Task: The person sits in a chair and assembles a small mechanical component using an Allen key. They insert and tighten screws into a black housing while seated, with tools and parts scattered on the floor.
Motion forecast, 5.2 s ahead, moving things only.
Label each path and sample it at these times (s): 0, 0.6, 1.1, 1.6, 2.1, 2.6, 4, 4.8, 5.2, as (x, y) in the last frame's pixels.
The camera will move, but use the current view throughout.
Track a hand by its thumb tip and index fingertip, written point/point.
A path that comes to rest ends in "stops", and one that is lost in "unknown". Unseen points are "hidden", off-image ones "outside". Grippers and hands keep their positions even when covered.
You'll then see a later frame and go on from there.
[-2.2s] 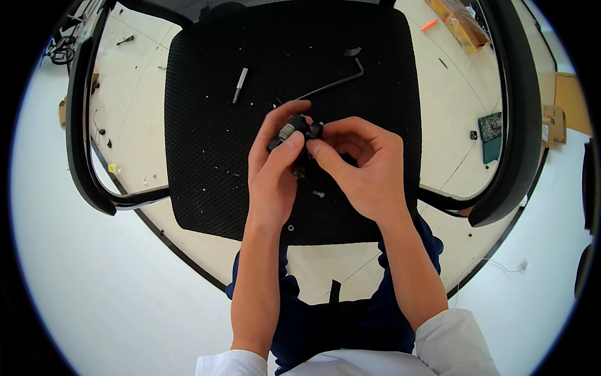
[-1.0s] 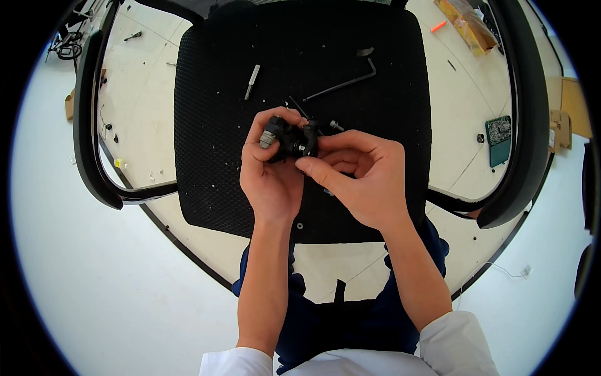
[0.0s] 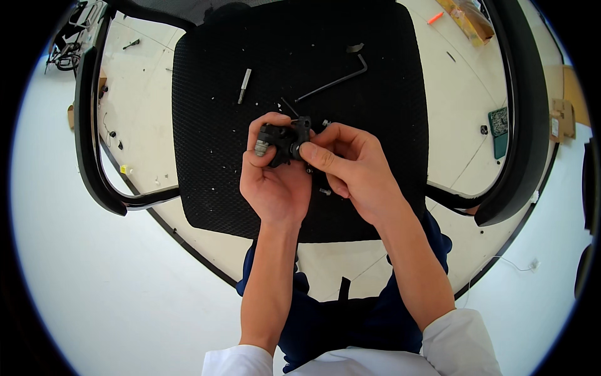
black brake caliper housing: (284, 141) (300, 151) (291, 158) (288, 150) (285, 152) (291, 153) (294, 151) (288, 156) (290, 159)
left hand: (262, 151)/(277, 120) (272, 137)/(299, 123) (270, 133)/(300, 125) (272, 145)/(289, 125) (266, 133)/(291, 116) (270, 133)/(297, 118) (267, 155)/(296, 113) (262, 133)/(298, 116) (269, 135)/(302, 121)
right hand: (303, 149)/(315, 153) (294, 147)/(321, 138) (312, 138)/(317, 140) (298, 155)/(306, 134) (307, 167)/(304, 131) (302, 163)/(300, 134) (312, 153)/(305, 128) (307, 167)/(297, 140) (303, 169)/(295, 145)

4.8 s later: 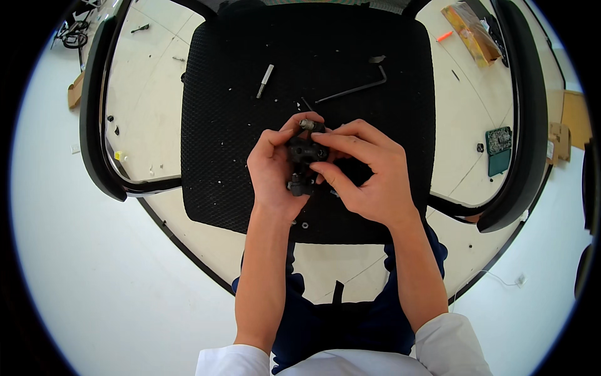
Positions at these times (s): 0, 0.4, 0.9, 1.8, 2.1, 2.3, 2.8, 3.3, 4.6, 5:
black brake caliper housing: (305, 155) (306, 159) (301, 155) (273, 150) (263, 145) (273, 147) (270, 144) (311, 148) (310, 157) (315, 158)
silver socket bolt with washer: hidden hidden hidden (390, 147) (390, 147) (390, 147) (380, 151) (329, 141) stops
left hand: (281, 129)/(318, 117) (287, 132)/(320, 122) (285, 123)/(311, 124) (267, 124)/(280, 113) (256, 112)/(264, 114) (266, 111)/(271, 112) (255, 113)/(273, 108) (306, 125)/(318, 111) (300, 138)/(320, 122) (307, 143)/(322, 125)
right hand: (323, 168)/(317, 140) (319, 169)/(314, 145) (330, 159)/(327, 129) (312, 311)/(316, 307) (317, 320)/(327, 319) (334, 313)/(339, 296) (381, 156)/(379, 145) (339, 146)/(334, 131) (344, 147)/(340, 133) (342, 149)/(340, 137)

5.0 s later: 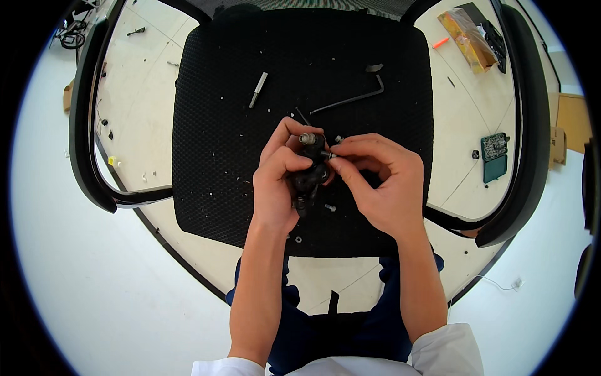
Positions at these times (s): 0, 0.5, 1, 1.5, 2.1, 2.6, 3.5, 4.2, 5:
black brake caliper housing: (310, 172) (314, 171) (306, 168) (267, 161) (278, 158) stops
silver socket bolt with washer: (329, 154) (328, 153) (327, 151) (274, 133) (290, 132) (291, 133) (298, 135) (294, 132) (293, 133)
silver socket bolt with washer: (339, 139) (339, 139) (339, 139) (339, 139) (303, 179) (302, 176) (295, 183) (307, 177) (305, 180)
left hand: (303, 157)/(318, 137) (295, 152)/(321, 134) (281, 145)/(317, 134) (249, 145)/(275, 119) (253, 146)/(276, 121) (250, 148)/(272, 121) (257, 145)/(284, 123) (253, 143)/(280, 120) (252, 145)/(278, 121)
right hand: (339, 163)/(336, 150) (333, 150)/(340, 160) (348, 152)/(345, 155) (350, 148)/(349, 135) (314, 188)/(307, 172) (307, 185)/(306, 172) (297, 189)/(303, 179) (317, 176)/(308, 172) (307, 191)/(302, 175)

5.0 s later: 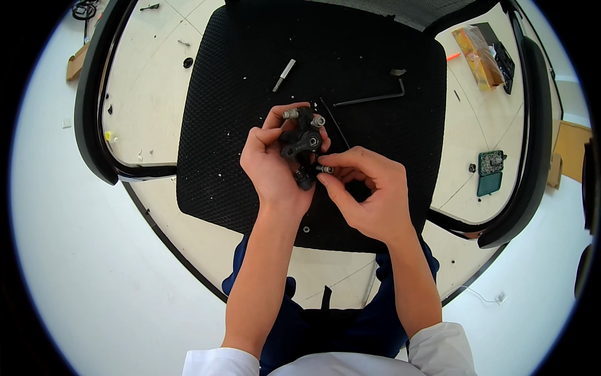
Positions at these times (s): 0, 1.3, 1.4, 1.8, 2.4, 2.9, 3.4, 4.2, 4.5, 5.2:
black brake caliper housing: (302, 147) (310, 147) (310, 147) (310, 148) (304, 146) (305, 147) (289, 142) (290, 142) (292, 144) (307, 141)
silver socket bolt with washer: (318, 121) (326, 124) (326, 124) (325, 125) (318, 121) (321, 122) (301, 116) (304, 119) (307, 121) (319, 132)
silver socket bolt with washer: (325, 169) (325, 170) (325, 169) (325, 169) (325, 167) (325, 170) (310, 162) (306, 165) (307, 166) (313, 172)
large black Allen key: (376, 99) (376, 99) (376, 99) (376, 99) (376, 99) (376, 99) (376, 99) (376, 99) (369, 111) (372, 144)
small silver screw with blue thread: (344, 199) (344, 199) (344, 199) (344, 199) (344, 199) (344, 199) (341, 196) (334, 156) stops
left hand: (276, 128)/(304, 107) (282, 130)/(307, 107) (280, 131)/(304, 108) (281, 134)/(304, 113) (276, 131)/(303, 107) (278, 131)/(307, 109) (263, 127)/(288, 106) (262, 120)/(292, 106) (269, 119)/(296, 105) (297, 128)/(307, 116)
right hand: (325, 180)/(323, 164) (332, 177)/(332, 166) (331, 178)/(334, 170) (322, 173)/(337, 173) (326, 173)/(332, 164) (335, 167)/(354, 181) (342, 201)/(351, 191) (380, 111)/(378, 94) (375, 121)/(377, 116) (375, 146)/(374, 145)

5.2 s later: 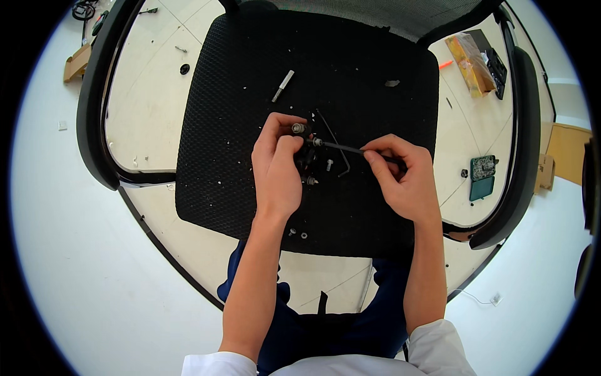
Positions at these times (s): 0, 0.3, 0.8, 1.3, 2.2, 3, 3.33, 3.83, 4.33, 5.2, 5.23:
black brake caliper housing: (304, 150) (301, 146) (294, 148) (301, 165) (300, 166) (307, 170) (311, 170) (311, 170) (307, 166) (293, 158) (293, 159)
silver socket bolt with washer: (316, 142) (319, 142) (319, 145) (319, 149) (313, 149) (323, 155) (325, 154) (326, 153) (325, 155) (308, 146) (309, 147)
silver socket bolt with washer: (311, 180) (311, 181) (312, 183) (309, 188) (306, 189) (314, 195) (319, 195) (318, 194) (313, 194) hidden hidden
large black Allen key: (366, 153) (366, 153) (369, 157) (371, 153) (370, 157) (384, 167) (383, 173) (383, 177) (384, 178) (358, 161) (359, 161)
left hand: (295, 138)/(305, 127) (311, 146)/(307, 128) (319, 143)/(304, 126) (313, 142)/(313, 134) (302, 141)/(314, 137) (303, 144)/(324, 140) (306, 150)/(329, 137) (307, 155)/(333, 139) (322, 160)/(331, 141) (313, 159)/(313, 133) (313, 161)/(314, 133)
right hand: (369, 155)/(368, 154) (368, 150)/(361, 156) (384, 154)/(365, 150) (398, 172)/(374, 150) (370, 160)/(365, 149) (361, 166)/(358, 153) (358, 165)/(363, 158) (357, 166)/(363, 159) (358, 170)/(363, 170) (382, 163)/(364, 160) (384, 161)/(363, 161)

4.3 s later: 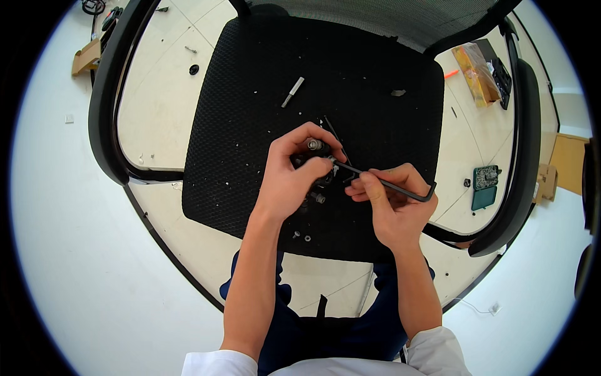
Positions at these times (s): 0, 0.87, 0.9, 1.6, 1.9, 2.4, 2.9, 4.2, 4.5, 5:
black brake caliper housing: (314, 171) (300, 163) (301, 163) (287, 166) (291, 165) (289, 160) (287, 163) (295, 176) stops
silver socket bolt with washer: (332, 161) (315, 152) (316, 153) (311, 156) (309, 158) (304, 155) hidden hidden hidden (309, 163)
silver socket bolt with washer: (318, 198) hidden hidden (290, 200) (290, 199) (291, 197) (293, 196) stops
large black Allen key: (388, 184) (364, 167) (365, 168) (354, 195) (361, 183) (357, 181) (354, 188) (355, 192) (357, 189) (358, 196)
left hand: (329, 165)/(337, 148) (320, 164)/(321, 139) (320, 166)/(321, 139) (310, 166)/(311, 151) (319, 168)/(314, 154) (318, 164)/(310, 153) (311, 165)/(305, 155) (310, 158)/(314, 155) (307, 148)/(317, 154) (306, 149)/(318, 153)
right hand: (363, 177)/(368, 176) (386, 170)/(369, 167) (388, 168)/(368, 168) (374, 220)/(370, 201) (401, 186)/(380, 191) (386, 191)/(378, 176) (381, 200)/(379, 184) (386, 211)/(384, 196) (392, 196)/(368, 191) (394, 203)/(375, 198)

